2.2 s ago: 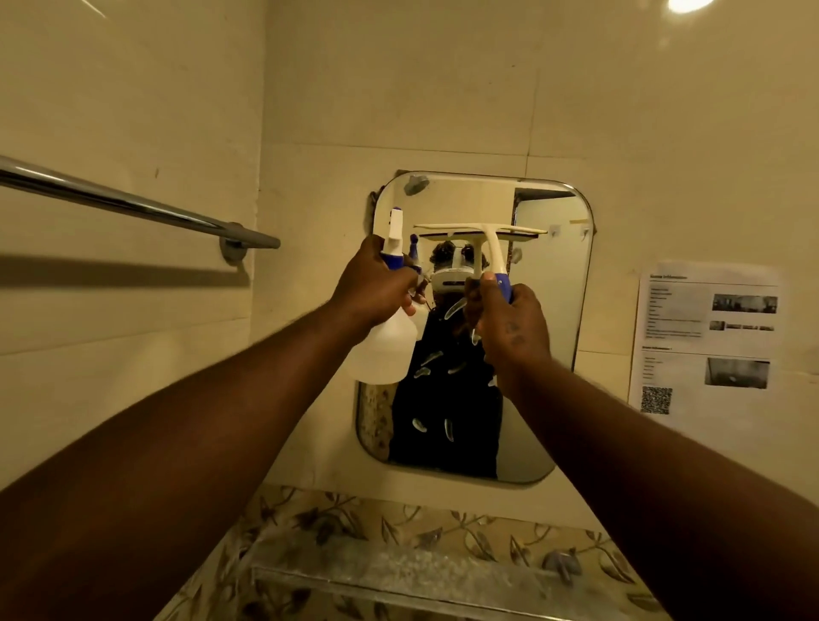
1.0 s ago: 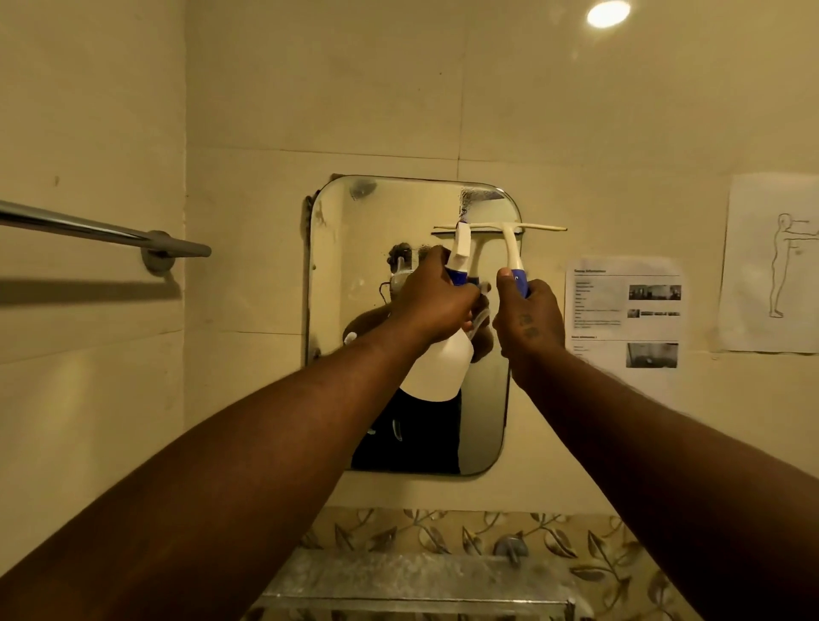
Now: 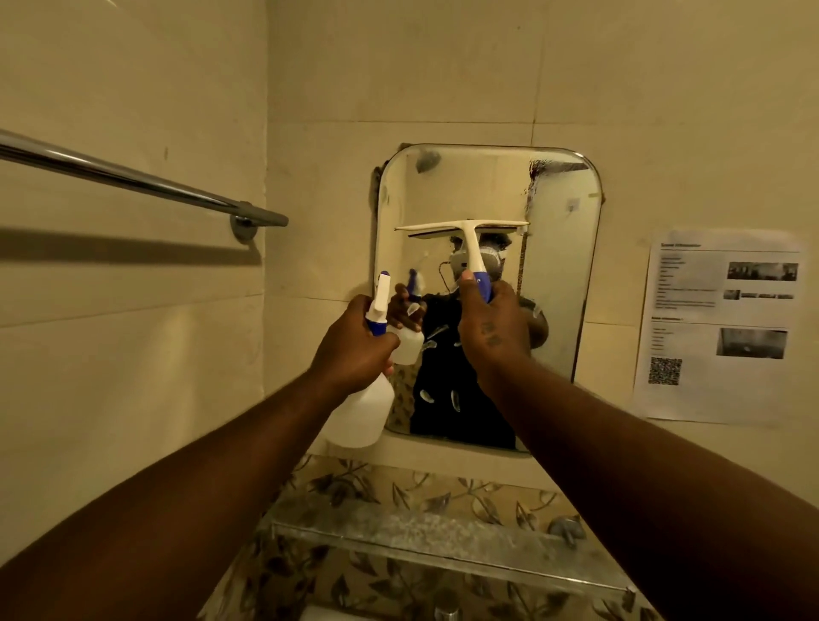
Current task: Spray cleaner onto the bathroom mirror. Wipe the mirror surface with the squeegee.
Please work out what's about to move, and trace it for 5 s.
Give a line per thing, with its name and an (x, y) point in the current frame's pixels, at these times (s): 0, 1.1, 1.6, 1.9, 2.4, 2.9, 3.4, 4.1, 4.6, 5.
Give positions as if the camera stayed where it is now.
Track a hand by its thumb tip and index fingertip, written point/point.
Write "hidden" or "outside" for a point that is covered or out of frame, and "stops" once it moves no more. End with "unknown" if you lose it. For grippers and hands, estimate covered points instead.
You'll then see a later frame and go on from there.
white spray bottle with blue nozzle: (366, 396) (478, 500) (362, 539) (407, 580) (506, 590) (471, 459) (455, 398) (447, 409) (452, 419) (454, 426)
white squeegee with blue handle: (476, 256) (578, 310) (503, 328) (518, 338) (599, 347) (589, 214) (578, 163) (560, 179) (550, 220) (551, 263)
left hand: (394, 336)/(384, 306) (512, 429)/(502, 400) (397, 465)/(387, 443) (448, 502)/(438, 469) (552, 507)/(536, 487) (514, 383)/(497, 353) (496, 324)/(478, 291) (487, 336)/(474, 311) (493, 347)/(478, 320) (495, 355)/(483, 327)
right hand: (470, 271)/(476, 282) (574, 330)/(573, 346) (501, 347)/(500, 365) (515, 356)/(514, 375) (602, 365)/(592, 386) (592, 236)/(582, 240) (576, 181)/(589, 153) (560, 201)/(576, 171) (542, 242)/(562, 209) (549, 290)/(568, 258)

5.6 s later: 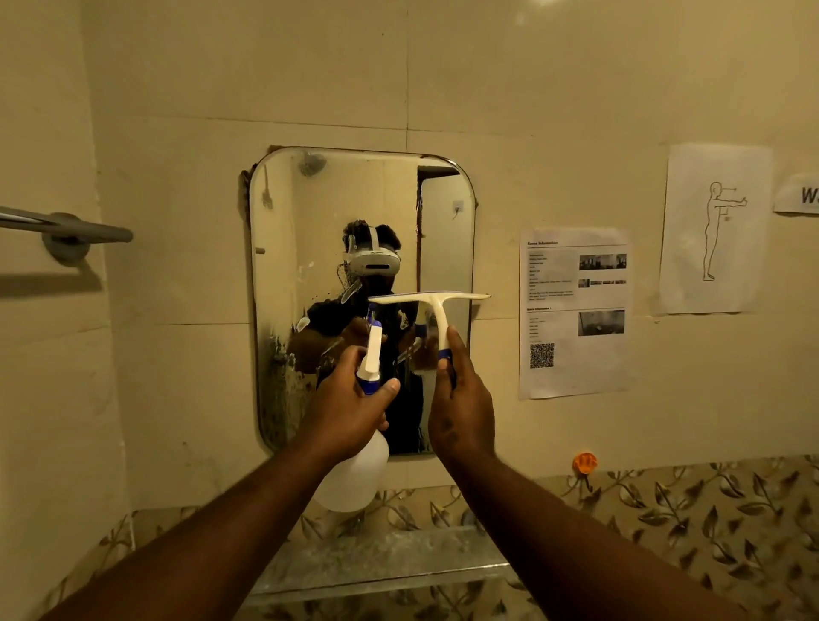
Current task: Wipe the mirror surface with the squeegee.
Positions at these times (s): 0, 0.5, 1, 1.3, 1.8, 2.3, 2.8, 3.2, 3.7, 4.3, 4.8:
white spray bottle with blue nozzle: (357, 461) (359, 473) (355, 481) (334, 470) (276, 446) (273, 448) (270, 470) (251, 514) (187, 442) (179, 454) (186, 486)
white squeegee with blue handle: (443, 329) (443, 406) (451, 502) (422, 432) (376, 178) (357, 217) (362, 375) (362, 482) (299, 232) (277, 227) (287, 407)
left hand: (394, 378)/(379, 353) (395, 391)/(379, 363) (392, 397)/(377, 376) (371, 384)/(358, 362) (318, 359)/(302, 332) (311, 362)/(297, 330) (307, 381)/(293, 359) (291, 414)/(269, 388) (234, 345)/(216, 320) (222, 364)/(202, 336) (232, 389)/(214, 367)
right hand: (445, 362)/(457, 327) (444, 444)/(453, 406) (453, 529)/(458, 494) (425, 467)/(434, 430) (379, 195)/(388, 170) (353, 233)/(365, 208) (364, 405)/(376, 370) (364, 511)/(374, 474) (294, 255)/(307, 226) (273, 244)/(287, 218) (287, 440)/(305, 403)

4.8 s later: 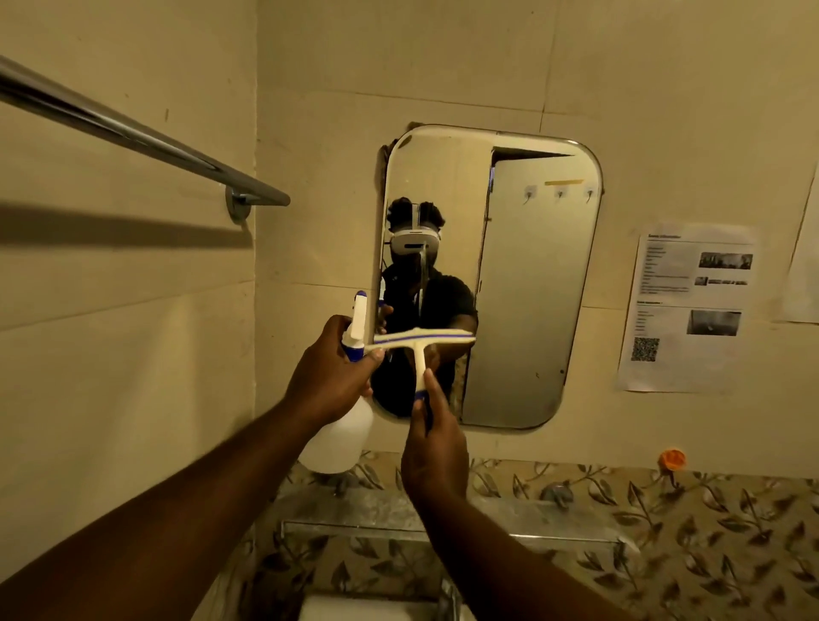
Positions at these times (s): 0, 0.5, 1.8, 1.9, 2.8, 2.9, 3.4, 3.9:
white spray bottle with blue nozzle: (342, 425) (346, 447) (405, 313) (412, 307) (539, 302) (550, 304) (503, 313) (375, 300)
white squeegee with blue handle: (420, 369) (442, 471) (477, 162) (476, 157) (610, 165) (622, 166) (577, 169) (441, 157)
left hand: (380, 347)/(362, 326) (387, 366)/(367, 343) (434, 249)/(427, 241) (445, 239)/(436, 237) (581, 229)/(562, 231) (593, 234)/(574, 231) (548, 245)/(526, 244) (407, 239)/(397, 227)
right hand: (421, 398)/(434, 367) (441, 492)/(450, 463) (475, 180)/(484, 155) (474, 178)/(486, 153) (614, 180)/(621, 153) (624, 183)/(631, 158) (583, 183)/(584, 163) (443, 170)/(445, 155)

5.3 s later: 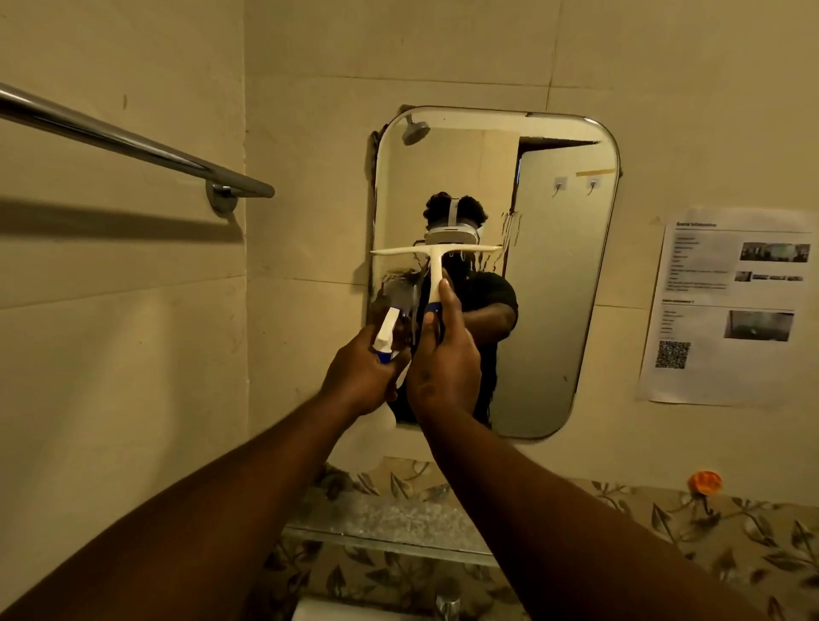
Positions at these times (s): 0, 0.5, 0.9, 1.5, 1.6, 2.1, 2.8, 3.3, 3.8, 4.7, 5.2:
white spray bottle with blue nozzle: (370, 423) (361, 492) (352, 530) (362, 538) (372, 526) (464, 404) (502, 311) (494, 360) (484, 430) (469, 521) (463, 543)
white squeegee with blue handle: (436, 279) (431, 353) (428, 406) (443, 484) (455, 483) (565, 254) (586, 162) (585, 220) (573, 299) (549, 428) (539, 470)
left hand: (407, 350)/(390, 323) (405, 417)/(390, 392) (401, 454)/(388, 438) (408, 460)/(399, 441) (415, 448)/(406, 428) (509, 328)/(496, 306) (543, 246)/(528, 229) (537, 295)/(516, 275) (527, 359)/(514, 345) (519, 446)/(504, 425) (512, 468)/(499, 460)
right hand: (432, 314)/(453, 282) (429, 392)/(445, 359) (425, 452)/(440, 416) (435, 522)/(450, 487) (447, 523)/(461, 491) (566, 287)/(578, 253) (581, 188)/(594, 161) (587, 247)/(597, 216) (578, 332)/(588, 300) (550, 469)/(559, 435) (541, 515)/(549, 481)

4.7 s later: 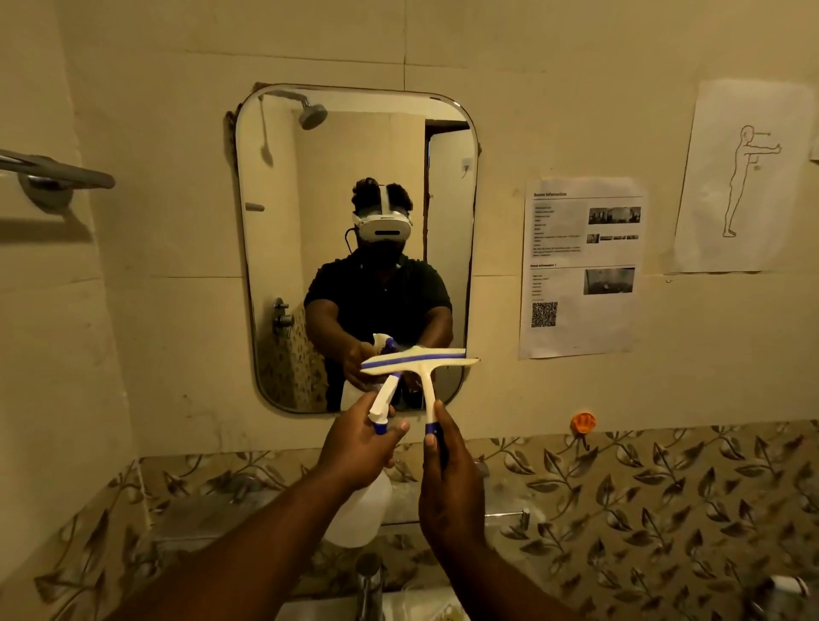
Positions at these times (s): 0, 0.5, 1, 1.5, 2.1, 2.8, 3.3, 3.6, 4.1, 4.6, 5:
white spray bottle with blue nozzle: (362, 497) (356, 518) (353, 476) (367, 405) (337, 446) (335, 466) (300, 457) (278, 446) (257, 454) (257, 463) (251, 479)
white squeegee with blue handle: (430, 396) (428, 436) (458, 396) (447, 136) (439, 200) (427, 438) (413, 400) (392, 192) (363, 118) (367, 319) (362, 458)
left hand: (406, 418)/(395, 400) (402, 439)/(390, 433) (395, 397)/(385, 369) (410, 320)/(393, 292) (378, 366)/(363, 340) (377, 382)/(358, 353) (343, 368)/(327, 339) (321, 354)/(303, 330) (304, 367)/(290, 341) (303, 378)/(286, 348) (297, 390)/(285, 373)
right hand: (431, 434)/(441, 401) (430, 478)/(439, 445) (452, 430)/(463, 398) (443, 154)/(449, 131) (439, 228)/(446, 199) (427, 470)/(436, 439) (413, 432)/(422, 399) (385, 214)/(395, 182) (364, 141)/(378, 117) (364, 354)/(380, 322) (357, 486)/(370, 456)

